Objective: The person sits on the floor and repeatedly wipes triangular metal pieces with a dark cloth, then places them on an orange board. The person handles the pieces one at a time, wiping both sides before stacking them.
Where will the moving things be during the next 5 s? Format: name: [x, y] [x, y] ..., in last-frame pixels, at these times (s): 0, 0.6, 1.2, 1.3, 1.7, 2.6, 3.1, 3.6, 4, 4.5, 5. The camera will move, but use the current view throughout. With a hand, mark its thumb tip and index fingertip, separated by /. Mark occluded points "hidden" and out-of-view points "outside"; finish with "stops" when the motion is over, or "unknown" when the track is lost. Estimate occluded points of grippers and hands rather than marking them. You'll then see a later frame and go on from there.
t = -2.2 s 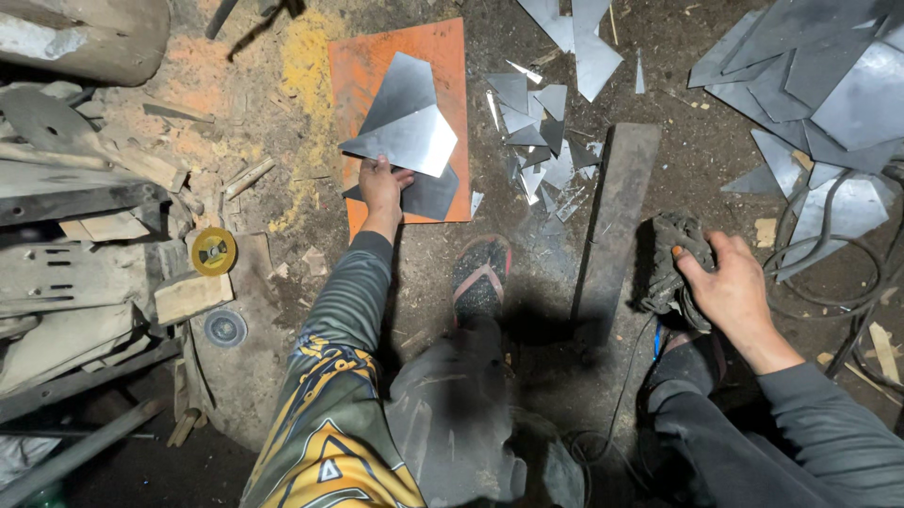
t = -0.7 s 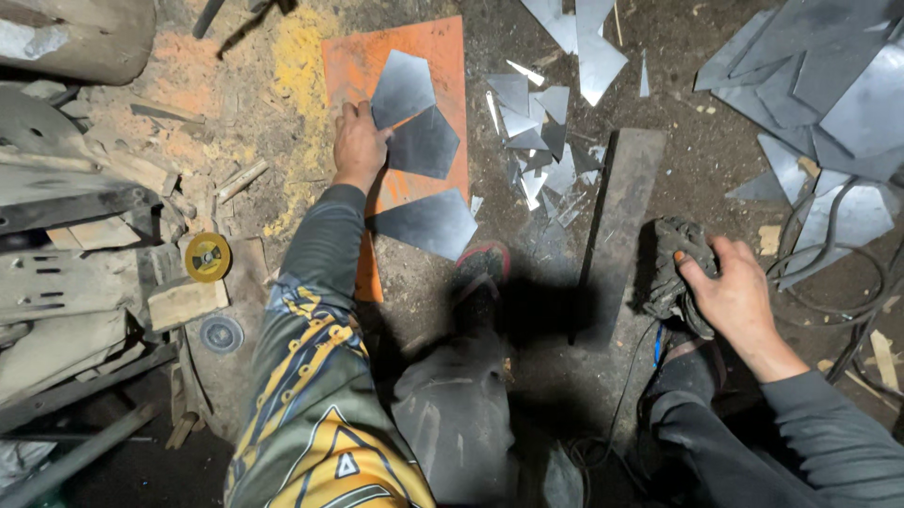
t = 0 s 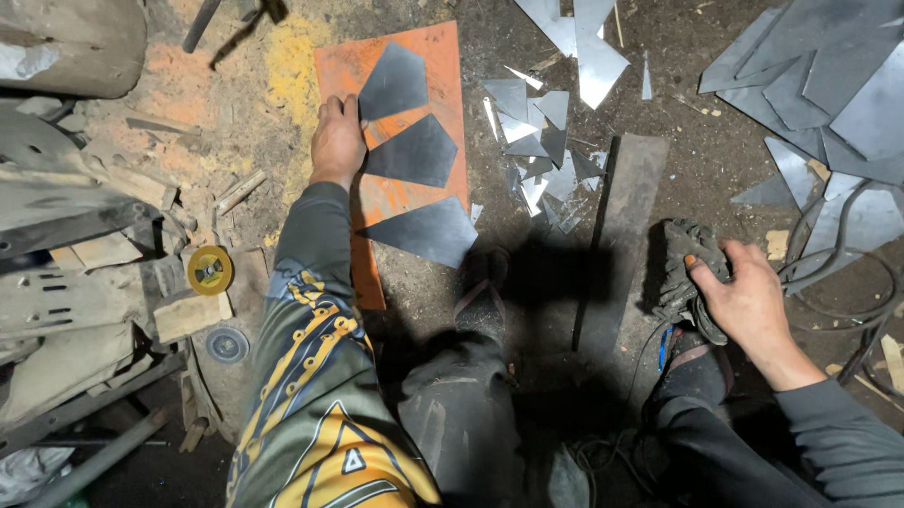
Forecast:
dark wiping cloth: [689, 274] [686, 276] [684, 275] [682, 275] [684, 275] [679, 278] [702, 271] [786, 272] [693, 254] [672, 251] [602, 240]
kite-shaped metal piece: [415, 152] [429, 139] [429, 125] [428, 126] [435, 127] stops
kite-shaped metal piece: [429, 231] [429, 231] [429, 231] [429, 231] [429, 231] [442, 219] [449, 204] [439, 200] stops
black power cable: [845, 275] [845, 275] [845, 275] [845, 275] [845, 275] [845, 275] [845, 275] [845, 275] [845, 275] [845, 275] [859, 370]
left hand: [361, 121]/[349, 95] [414, 175]/[419, 135] [391, 153]/[411, 124] [390, 155]/[411, 127] [385, 153]/[418, 127] [429, 247]/[432, 197] [419, 225]/[419, 180] [570, 167]/[567, 127] [708, 219]/[707, 226] [683, 222]/[679, 208] [610, 219]/[599, 195]
right hand: [693, 265]/[722, 243] [689, 265]/[715, 241] [688, 268]/[716, 243] [688, 268]/[716, 244] [685, 270]/[714, 245] [684, 267]/[712, 244] [702, 266]/[734, 243] [829, 248]/[829, 238] [880, 252]/[899, 235] [846, 261]/[902, 240] [838, 365]/[866, 399]

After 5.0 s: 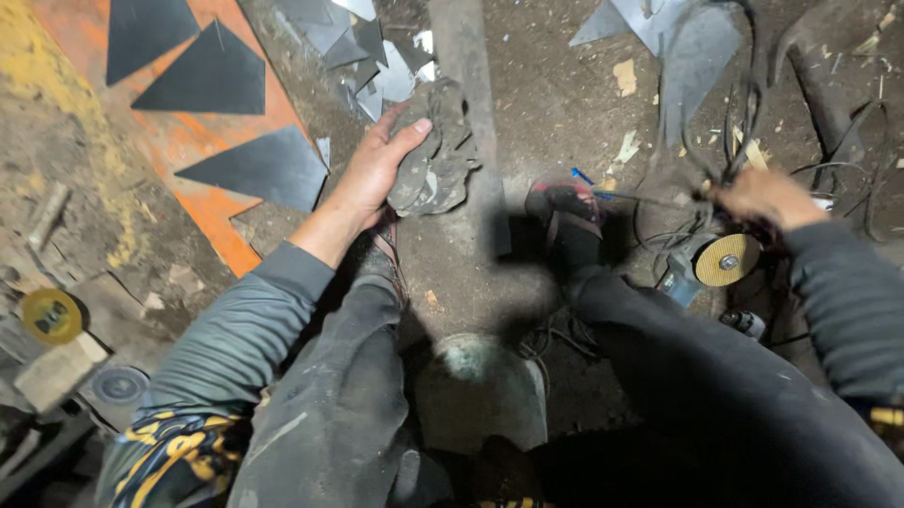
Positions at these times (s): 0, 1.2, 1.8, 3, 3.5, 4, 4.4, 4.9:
dark wiping cloth: [435, 150] [413, 170] [504, 107] [385, 189] [398, 197] [485, 84] [383, 189] [513, 77]
kite-shaped metal piece: hidden [527, 32] [399, 207] [371, 110] [372, 115] [389, 174] [350, 113] [418, 174]
black power cable: [713, 183] [681, 163] stops
left hand: [425, 123]/[418, 101] [402, 164]/[399, 118] [401, 160]/[446, 159] [346, 107]/[409, 74] [336, 118]/[407, 83] [356, 143]/[416, 102] [324, 113]/[384, 67] [382, 152]/[411, 114]
right hand: [702, 186]/[732, 207] [573, 87]/[586, 82] [481, 117]/[491, 71] [416, 236]/[377, 204] [404, 224]/[373, 179] [513, 6]/outside [392, 240]/[367, 204] [545, 19]/outside

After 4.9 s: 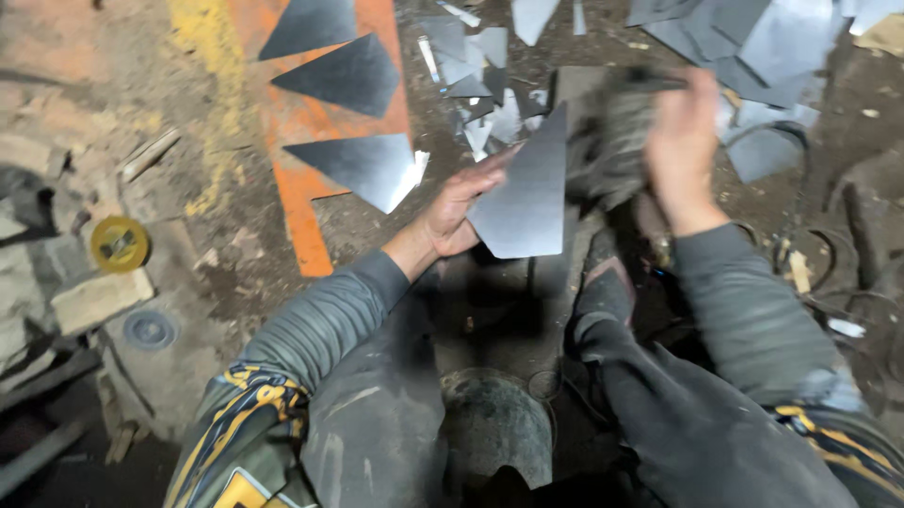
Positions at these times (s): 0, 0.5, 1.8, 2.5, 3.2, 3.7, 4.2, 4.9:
dark wiping cloth: [619, 138] [522, 174] [498, 221] [638, 152] [663, 196] [644, 222] [601, 186] [700, 213]
kite-shaped metal piece: [525, 198] [504, 168] [504, 160] [524, 162] [403, 108] [285, 17] stops
left hand: [495, 170]/[524, 145] [502, 124]/[518, 116] [487, 149]/[543, 154] [500, 195]/[555, 167] [389, 114]/[401, 113] [294, 37]/[317, 50] [559, 168]/[551, 119] [668, 118]/[635, 144]
right hand: [663, 98]/[661, 78] [521, 179]/[538, 128] [495, 231]/[487, 192] [667, 126]/[667, 97] [692, 166]/[700, 153] [667, 195]/[672, 175] [646, 179]/[649, 149] [724, 213]/[734, 180]

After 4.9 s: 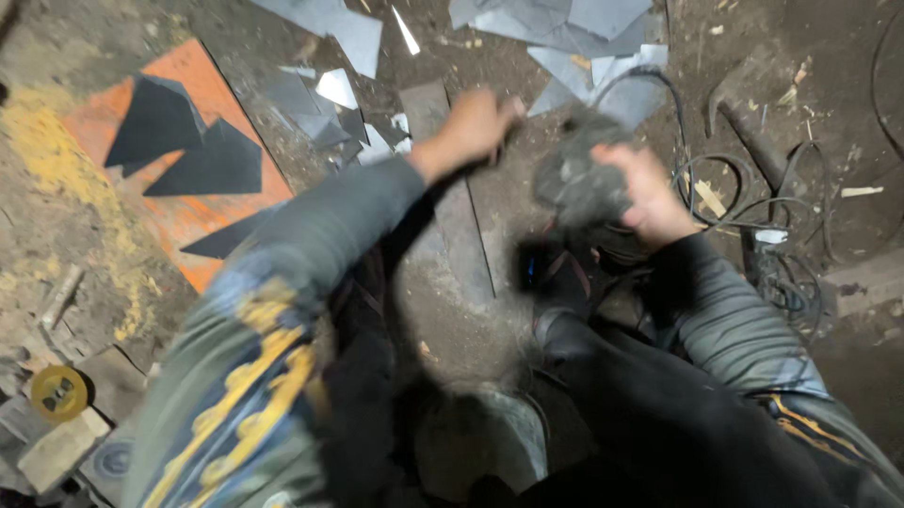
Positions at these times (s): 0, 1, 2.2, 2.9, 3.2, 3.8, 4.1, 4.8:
dark wiping cloth: [583, 176] [626, 132] [626, 157] [416, 240] [419, 235] [334, 224] [341, 253] [388, 145]
kite-shaped metal piece: [610, 85] [601, 65] [459, 63] [318, 222] [326, 225] [349, 211] [350, 203] [384, 258]
left hand: [520, 101]/[507, 133] [548, 48]/[553, 57] [439, 78]/[420, 70] [277, 186]/[346, 169] [287, 193]/[335, 170] [313, 189]/[368, 176] [321, 202]/[377, 186] [356, 226]/[405, 219]
right hand: [601, 170]/[601, 136] [645, 91]/[649, 88] [656, 114]/[631, 120] [405, 194]/[390, 198] [407, 209]/[399, 189] [340, 244]/[330, 211] [366, 263]/[345, 236] [394, 176]/[401, 157]

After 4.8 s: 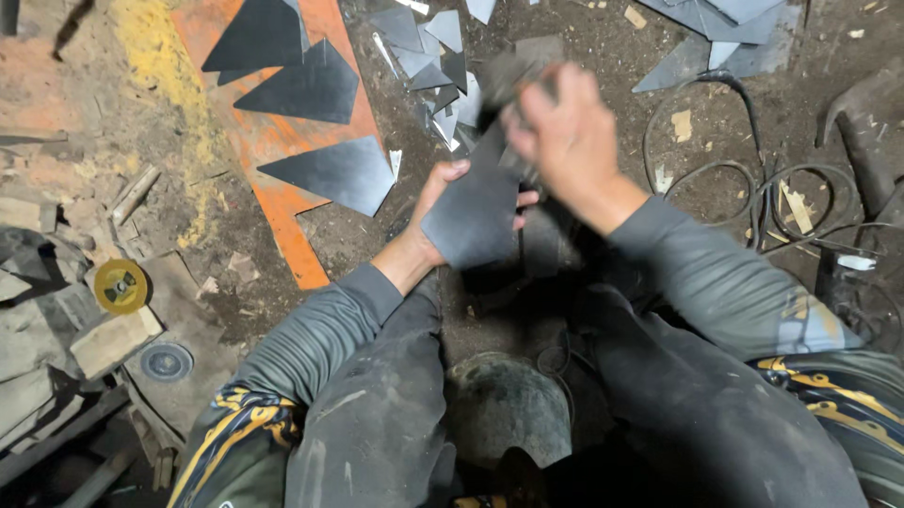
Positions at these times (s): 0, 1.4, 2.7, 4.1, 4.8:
dark wiping cloth: [520, 87] [535, 126] [448, 213] [627, 81] [606, 158]
kite-shaped metal piece: [477, 205] [514, 141] [495, 127] [493, 199] [329, 184]
left hand: [460, 165]/[507, 171] [503, 117]/[524, 90] [447, 143]/[515, 138] [438, 178]/[519, 179] [319, 205]/[319, 192]
right hand: [515, 122]/[530, 103] [542, 110]/[542, 86] [457, 239]/[446, 187] [641, 50]/[667, 28] [614, 132]/[634, 130]

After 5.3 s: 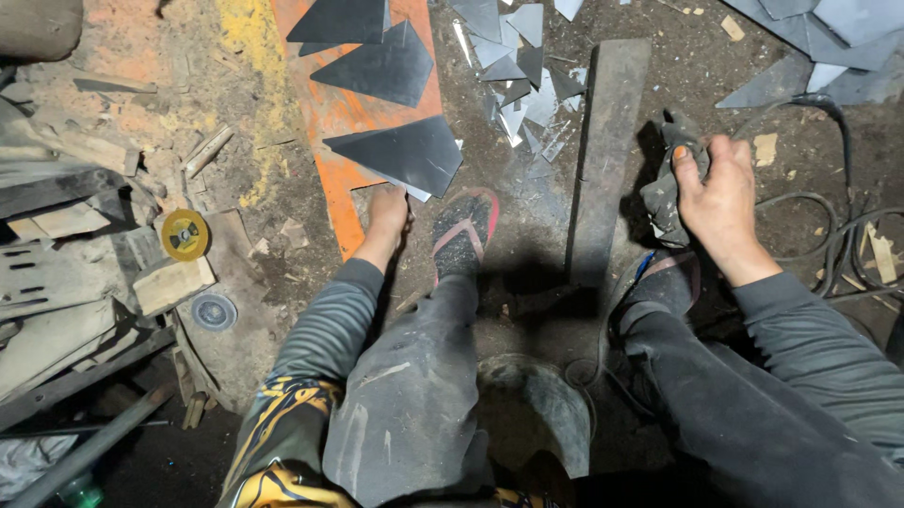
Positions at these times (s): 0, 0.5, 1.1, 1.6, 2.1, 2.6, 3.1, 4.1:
dark wiping cloth: [670, 181] [679, 187] [710, 182] [770, 189] [782, 206] [748, 179] [715, 167] [652, 143]
kite-shaped metal piece: hidden hidden hidden hidden outside [602, 94] [582, 140] [583, 177]
left hand: [405, 182]/[398, 187] [445, 185]/[406, 114] [595, 32]/[580, 11] outside outside [527, 155]/[515, 162] [515, 219]/[510, 229] [510, 210]/[501, 224]
right hand: [680, 155]/[703, 148] [683, 161]/[707, 151] [735, 146]/[743, 132] [797, 150]/[798, 138] [817, 164]/[815, 154] [778, 139]/[796, 126] [544, 208]/[547, 184] [633, 130]/[645, 97]

